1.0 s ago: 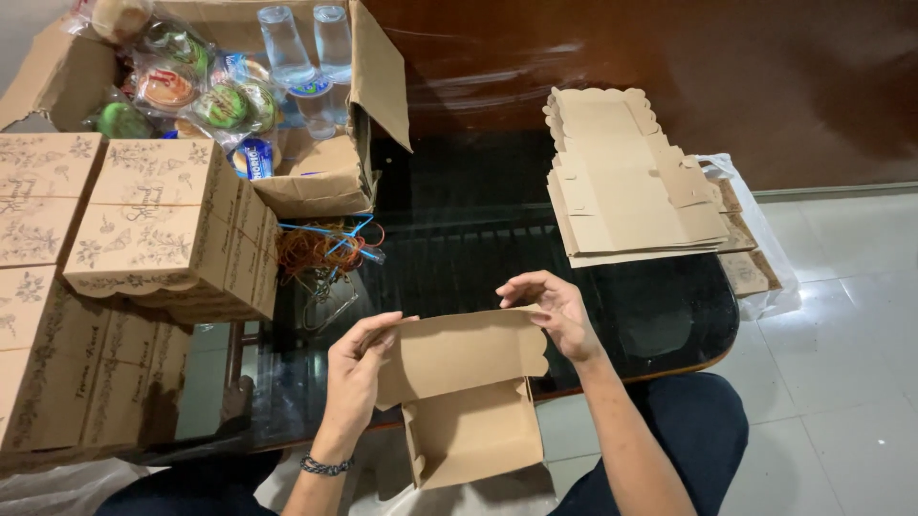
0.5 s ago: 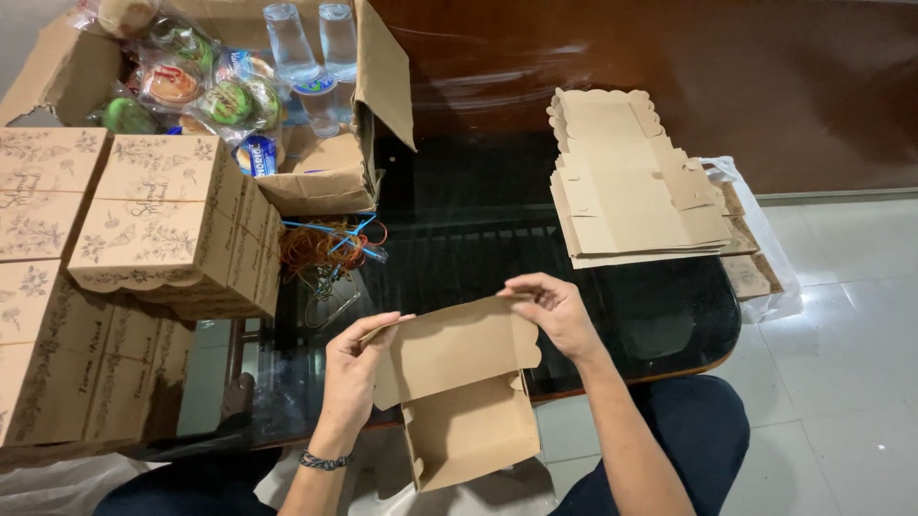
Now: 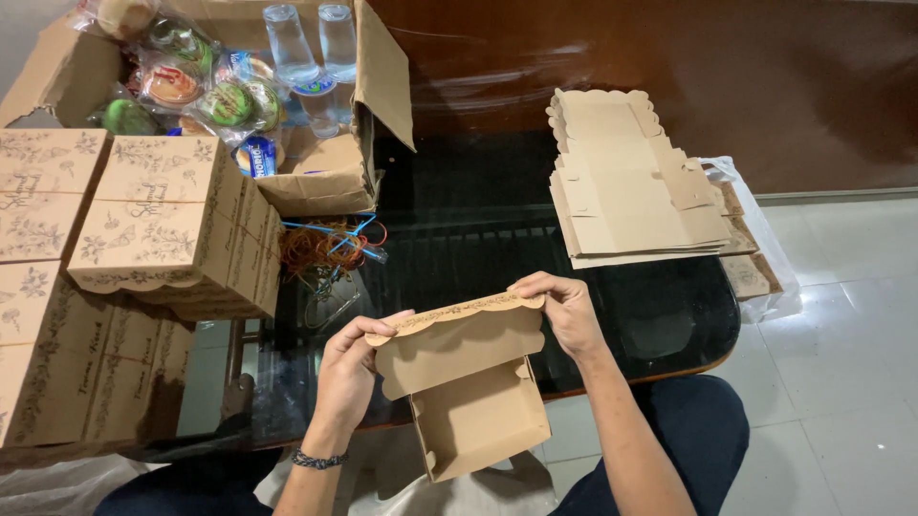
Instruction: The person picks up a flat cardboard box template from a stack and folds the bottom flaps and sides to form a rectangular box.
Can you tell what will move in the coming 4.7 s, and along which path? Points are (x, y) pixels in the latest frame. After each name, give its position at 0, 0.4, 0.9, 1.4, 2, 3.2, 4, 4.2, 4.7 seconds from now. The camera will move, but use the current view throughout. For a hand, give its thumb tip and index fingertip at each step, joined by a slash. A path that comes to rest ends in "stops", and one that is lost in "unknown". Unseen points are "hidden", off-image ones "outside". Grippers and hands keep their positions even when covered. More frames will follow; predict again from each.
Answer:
brown cardboard box with scalloped lid: (468, 381) (472, 372) (465, 366) (451, 358) (482, 330) (463, 359) (476, 329) (490, 330) (492, 331)
left hand: (380, 330)/(389, 338) (378, 325)/(410, 324) (388, 324)/(401, 320) (412, 349)/(424, 337) (415, 358)/(434, 350) (375, 342)/(399, 327) (398, 337)/(416, 324) (412, 344)/(428, 328) (402, 346)/(425, 331)
right hand: (526, 293)/(518, 298) (531, 289)/(524, 297) (553, 275)/(533, 269) (441, 350)/(447, 323) (451, 351)/(446, 342) (517, 309)/(515, 308) (471, 318)/(479, 315) (426, 347)/(422, 336) (436, 346)/(436, 332)

